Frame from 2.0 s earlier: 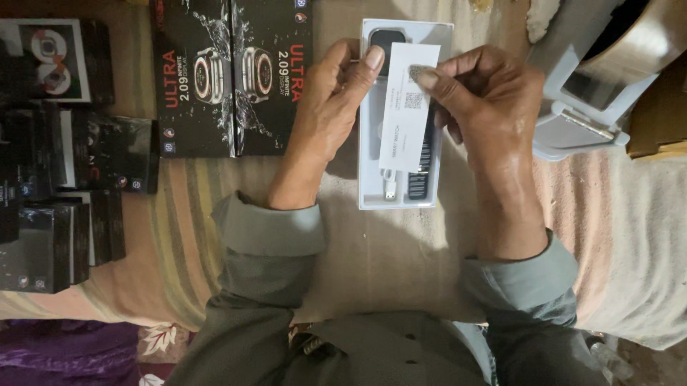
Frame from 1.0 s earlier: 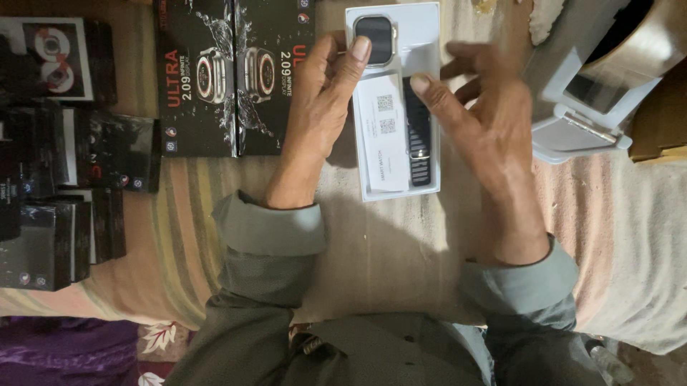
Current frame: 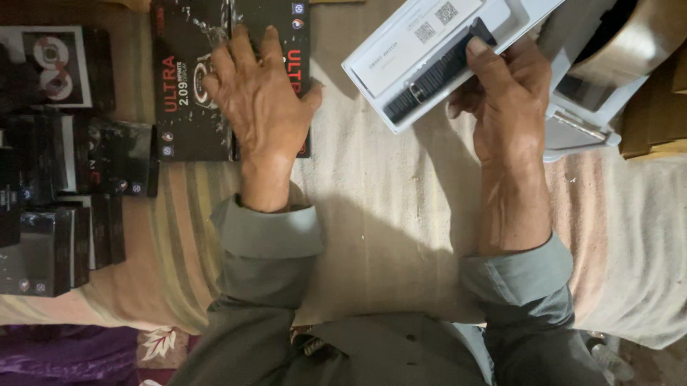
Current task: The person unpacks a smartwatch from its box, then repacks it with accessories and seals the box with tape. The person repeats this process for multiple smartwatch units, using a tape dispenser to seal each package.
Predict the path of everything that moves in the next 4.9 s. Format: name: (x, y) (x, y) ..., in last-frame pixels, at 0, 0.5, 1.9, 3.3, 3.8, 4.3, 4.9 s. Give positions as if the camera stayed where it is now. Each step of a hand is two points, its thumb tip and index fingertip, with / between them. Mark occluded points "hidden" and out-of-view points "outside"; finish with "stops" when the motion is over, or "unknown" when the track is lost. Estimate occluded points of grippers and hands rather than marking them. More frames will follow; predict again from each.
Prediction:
white folded instruction leaflet: (413, 43) (422, 26) (400, 60) hidden hidden hidden hidden
black ULTRA smartwatch box lid: (273, 77) (272, 79) outside (430, 65) (451, 86) (419, 80) (407, 105)
left hand: (317, 90)/(266, 29) (335, 92)/(276, 31) (353, 41)/outside (355, 40)/(340, 61) (403, 71)/(394, 74) (387, 39)/(363, 26) (363, 49)/(350, 46)
right hand: (478, 45)/(468, 39) (499, 39)/(486, 38) (470, 57)/(474, 38) (489, 35)/(496, 0) (488, 43)/outside (396, 128)/(430, 30) (403, 156)/(386, 71)

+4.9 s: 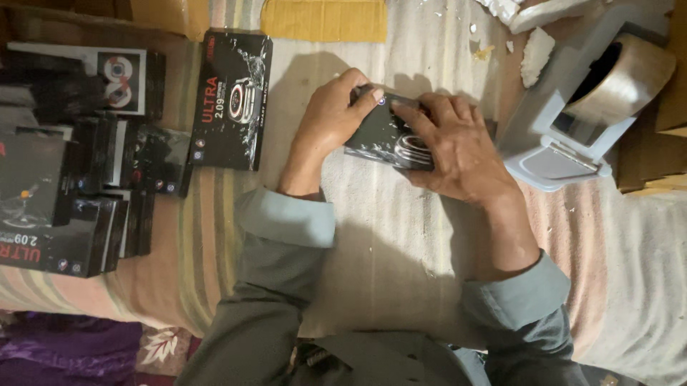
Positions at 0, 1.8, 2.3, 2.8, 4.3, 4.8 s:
black ULTRA smartwatch box lid: (416, 133) (423, 125) (456, 83) (434, 90) (433, 86) (535, 52)
yellow cardboard mailer box: hidden hidden (289, 33) (288, 85) (334, 109) (325, 110)
right hand: (413, 181)/(400, 109) (370, 155)/(384, 83) (405, 112)/(482, 45) (402, 119)/(458, 49) (427, 112)/(482, 58) (544, 69)/(546, 59)

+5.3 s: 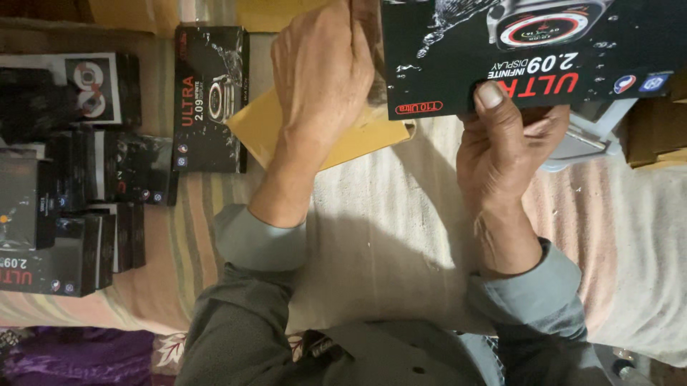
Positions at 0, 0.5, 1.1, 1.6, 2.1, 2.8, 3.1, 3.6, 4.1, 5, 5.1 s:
black ULTRA smartwatch box lid: (524, 48) (507, 52) (379, 79) hidden hidden hidden hidden hidden hidden hidden hidden
yellow cardboard mailer box: (320, 105) (323, 103) (335, 95) (359, 96) (363, 101) (374, 88) (383, 78) (378, 113) (379, 124) stops
strip of clear tape: hidden hidden hidden hidden hidden hidden hidden hidden (610, 129) (567, 170) (560, 173)
left hand: (359, 10)/(349, 20) outside/(356, 13) outside/(369, 8) (402, 28)/(402, 10) (418, 25)/(405, 16) (420, 128)/outside (440, 109)/(471, 3) (432, 158)/(471, 89) (521, 163)/(464, 103) (527, 154)/(470, 99) (526, 152)/(471, 100)
right hand: (505, 82)/(523, 73) (448, 98)/(484, 73) (397, 121)/(432, 74) (411, 105)/(471, 54) (452, 94)/(448, 71) (481, 83)/(466, 56) (482, 86)/(484, 48) (544, 103)/(535, 86) (636, 141)/(626, 155) (589, 171)/(561, 185) (576, 171)/(550, 184)

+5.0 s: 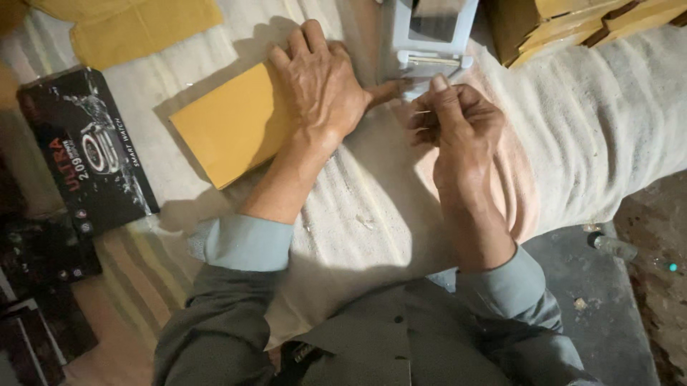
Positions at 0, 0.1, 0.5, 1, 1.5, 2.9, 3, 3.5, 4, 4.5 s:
yellow cardboard mailer box: (261, 113) (259, 113) (257, 117) (240, 131) (239, 125) (259, 46) (261, 47) (270, 48) (213, 41) (269, 42)
strip of clear tape: (427, 86) (426, 91) (399, 123) (297, 117) (307, 111) (258, 7) (264, 11) (280, 48) hidden hidden
left hand: (403, 86)/(333, 56) (401, 85)/(334, 57) (371, 102)/(325, 41) (334, 153)/(248, 74) (332, 152)/(255, 72) (268, 25)/outside (260, 15)/(228, 1) (228, 22)/outside (219, 21)/outside (225, 12)/outside
right hand: (444, 79)/(430, 102) (436, 84)/(424, 105) (413, 109)/(405, 127) (308, 110)/(329, 129) (302, 100)/(331, 82) (271, 14)/(284, 0) (275, 14)/(288, 3) (332, 4)/outside (300, 22)/(282, 20) outside

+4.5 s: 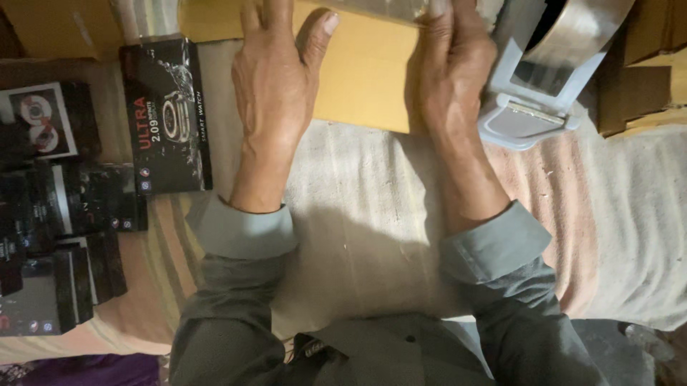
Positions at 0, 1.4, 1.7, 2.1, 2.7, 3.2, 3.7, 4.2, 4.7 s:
yellow cardboard mailer box: (360, 66) (367, 102) (367, 97) (359, 84) (358, 90) (377, 81) (372, 80) (363, 80) (338, 40)
left hand: (328, 30)/outside (358, 64)/(332, 56) (364, 72)/(338, 45) (342, 131)/(349, 52) (338, 45)/(313, 40) (344, 57)/(328, 18) (354, 56)/(329, 18) (335, 46)/(297, 11) (285, 7)/outside
right hand: (435, 10)/(428, 15) (370, 81)/(388, 58) (369, 158)/(369, 50) (371, 128)/(370, 60) (338, 139)/(356, 45) (343, 114)/(352, 33) (353, 136)/(386, 29) (369, 138)/(394, 32) (361, 124)/(405, 14)

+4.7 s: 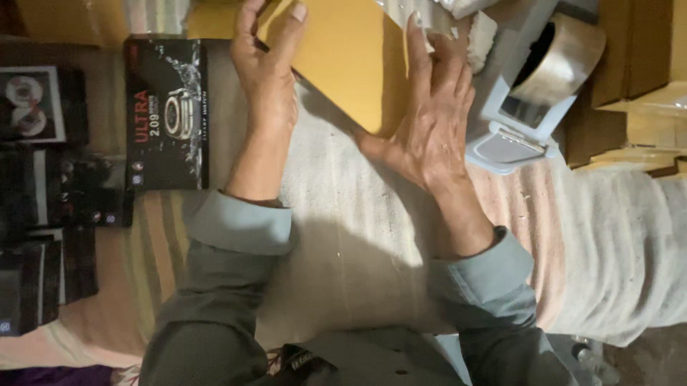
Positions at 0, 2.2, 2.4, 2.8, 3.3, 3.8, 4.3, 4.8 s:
yellow cardboard mailer box: (349, 56) hidden outside hidden hidden hidden hidden hidden
black ULTRA smartwatch box lid: (166, 114) (166, 114) (166, 114) (166, 114) (167, 121) (335, 74) (341, 79) (300, 82)
left hand: (303, 22)/outside (367, 44)/(368, 48) (364, 46)/(366, 53) (367, 43)/(363, 51) (214, 92)/(126, 33) (338, 29)/(349, 29) (346, 48)/(346, 65) (317, 40)/(323, 23)

